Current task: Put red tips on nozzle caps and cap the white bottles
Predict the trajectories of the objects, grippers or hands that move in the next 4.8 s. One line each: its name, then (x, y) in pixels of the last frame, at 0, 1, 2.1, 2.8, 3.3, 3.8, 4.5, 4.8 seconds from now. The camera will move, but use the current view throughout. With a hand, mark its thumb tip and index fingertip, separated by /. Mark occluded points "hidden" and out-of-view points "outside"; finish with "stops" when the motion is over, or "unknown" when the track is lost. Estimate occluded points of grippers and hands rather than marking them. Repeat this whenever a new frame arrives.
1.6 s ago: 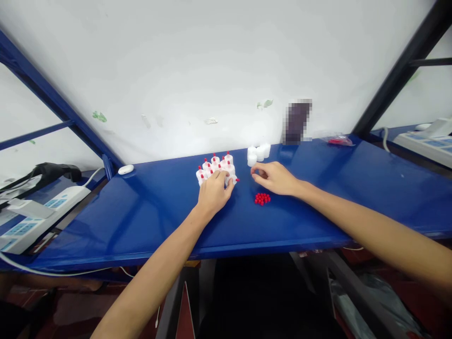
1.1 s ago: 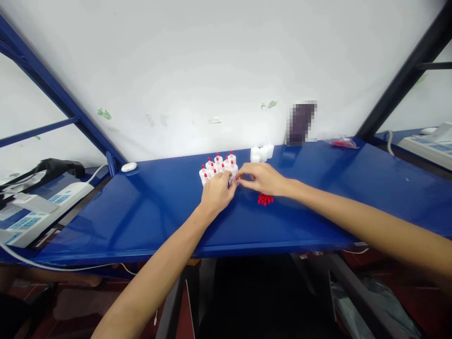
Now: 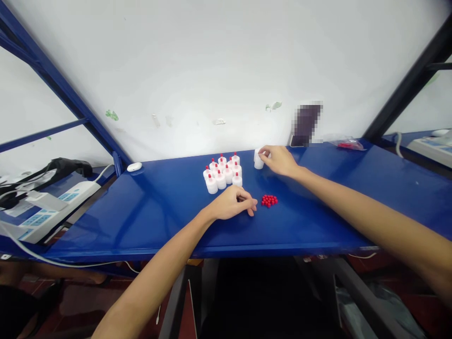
white nozzle cap: (259, 155) (254, 192) stops
left hand: (260, 202)/(256, 214) (261, 196)/(256, 198) (258, 193)/(253, 192) (260, 196)/(253, 197) (260, 197)/(253, 198) (260, 197)/(253, 199) (259, 195)/(254, 195) (259, 195)/(254, 195)
right hand: (260, 155)/(258, 154) (276, 197)/(274, 195) (262, 183)/(263, 183) outside (218, 332)/outside (217, 331)/(214, 331) (260, 179)/(257, 179) (260, 173)/(260, 175)

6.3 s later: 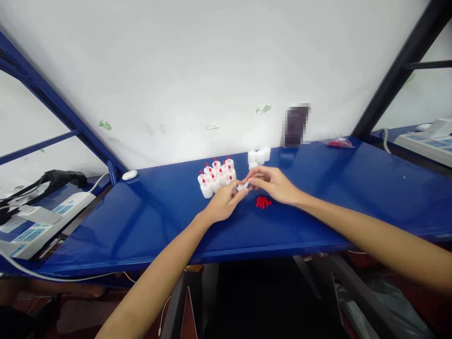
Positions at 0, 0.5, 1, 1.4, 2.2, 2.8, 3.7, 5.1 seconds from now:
white nozzle cap: (242, 187) (242, 187) (248, 190) (249, 193) (231, 174) (226, 170) (227, 171) hidden
white nozzle cap: hidden hidden hidden hidden (253, 164) (253, 164) (250, 180) (247, 187)
left hand: (248, 190)/(246, 189) (245, 185)/(247, 192) (250, 188)/(243, 202) (252, 193)/(245, 207) (234, 180)/(235, 167) (230, 177)/(232, 170) (229, 176)/(232, 171) (251, 203)/(247, 210)
right hand: (248, 180)/(248, 181) (246, 194)/(245, 181) (249, 192)/(244, 183) (246, 198)/(246, 191) (263, 171)/(258, 172) (254, 175)/(249, 163) (255, 179)/(246, 180) (250, 179)/(248, 180)

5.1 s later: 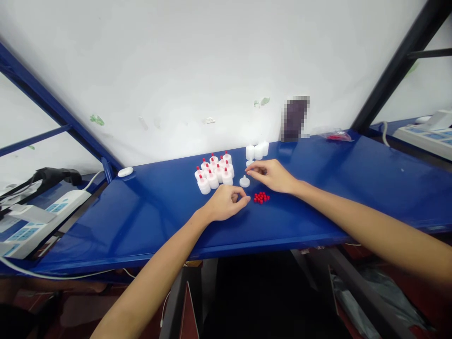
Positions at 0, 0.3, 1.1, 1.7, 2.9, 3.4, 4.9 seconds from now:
white nozzle cap: (244, 182) (244, 182) (242, 184) (244, 185) (239, 190) (231, 184) (226, 182)
white nozzle cap: (249, 163) (249, 163) (249, 163) (249, 163) (249, 163) (250, 165) (251, 174)
small red tip: (246, 171) (243, 175) (243, 174) (241, 175) (239, 184) hidden hidden
left hand: (249, 198)/(244, 206) (247, 197)/(243, 204) (248, 185)/(244, 191) (245, 182)/(241, 198) (242, 194)/(241, 185) (234, 187)/(234, 177) (245, 193)/(256, 180)
right hand: (248, 174)/(246, 175) (245, 178)/(242, 178) (245, 179)/(242, 174) (245, 187)/(239, 177) (260, 167)/(256, 160) (253, 172)/(247, 167) (258, 177)/(259, 179)

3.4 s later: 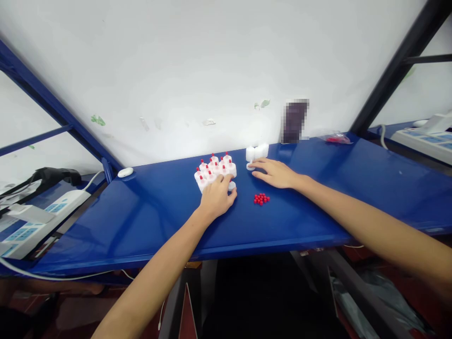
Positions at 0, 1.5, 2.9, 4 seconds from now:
white nozzle cap: (251, 167) (251, 175) (246, 180) (247, 187)
left hand: (234, 189)/(234, 178) (245, 195)/(256, 181) (251, 185)/(247, 189) (254, 187)/(247, 197)
right hand: (253, 173)/(247, 168) (258, 178)/(259, 181) (250, 176)/(250, 170) (243, 189)/(246, 185)

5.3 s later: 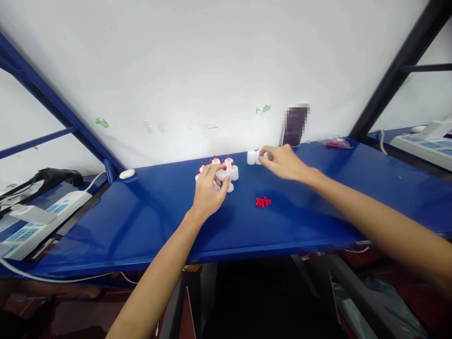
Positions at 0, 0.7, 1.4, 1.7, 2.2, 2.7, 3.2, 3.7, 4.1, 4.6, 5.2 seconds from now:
white nozzle cap: (260, 154) (258, 149) (246, 188) (244, 191) (245, 194) (244, 188) (245, 190) (241, 184) (241, 184) (242, 189) (242, 195)
small red tip: hidden hidden hidden hidden (261, 191) (249, 180) (243, 181) (241, 176) (240, 176) (240, 181) (241, 188)
left hand: (227, 178)/(226, 170) (225, 178)/(227, 175) (245, 192)/(245, 179) (249, 196)/(248, 190) (249, 199)/(248, 195) (249, 195)/(248, 186) (242, 195)/(242, 182) (237, 189)/(243, 173) (240, 187)/(243, 173) (241, 192)/(242, 186) (244, 198)/(241, 196)
right hand: (259, 159)/(259, 161) (260, 146)/(258, 146) (249, 180)/(250, 183) (259, 191)/(256, 191) (264, 195)/(262, 195) (249, 183)/(249, 183) (248, 187)/(242, 185) (246, 191)/(236, 178) (246, 192)/(235, 178) (246, 196)/(251, 200) (247, 200)/(250, 204)

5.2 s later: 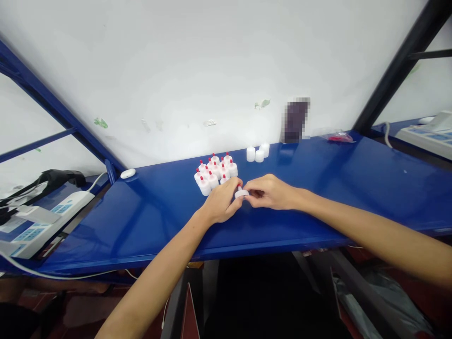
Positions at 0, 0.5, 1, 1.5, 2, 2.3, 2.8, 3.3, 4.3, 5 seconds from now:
white nozzle cap: (265, 147) (265, 147) (264, 147) (258, 148) (252, 178) (252, 177) (252, 187) (249, 184) (245, 198) (239, 191)
small red tip: hidden hidden hidden hidden hidden hidden (243, 180) (245, 174) (242, 192) (238, 186)
left hand: (244, 196)/(240, 193) (217, 170)/(217, 170) (223, 174)/(221, 169) (248, 197)/(254, 192) (253, 198)/(259, 195) (252, 195)/(253, 195) (243, 178)/(241, 180) (245, 194)/(246, 174) (244, 200)/(241, 197) (248, 197)/(237, 187)
right hand: (246, 198)/(250, 201) (259, 164)/(254, 162) (261, 147)/(261, 148) (257, 143)/(258, 145) (252, 180)/(252, 174) (252, 180)/(255, 180) (248, 196)/(254, 189) (245, 189)/(255, 189) (254, 172)/(256, 175) (259, 163)/(254, 153)

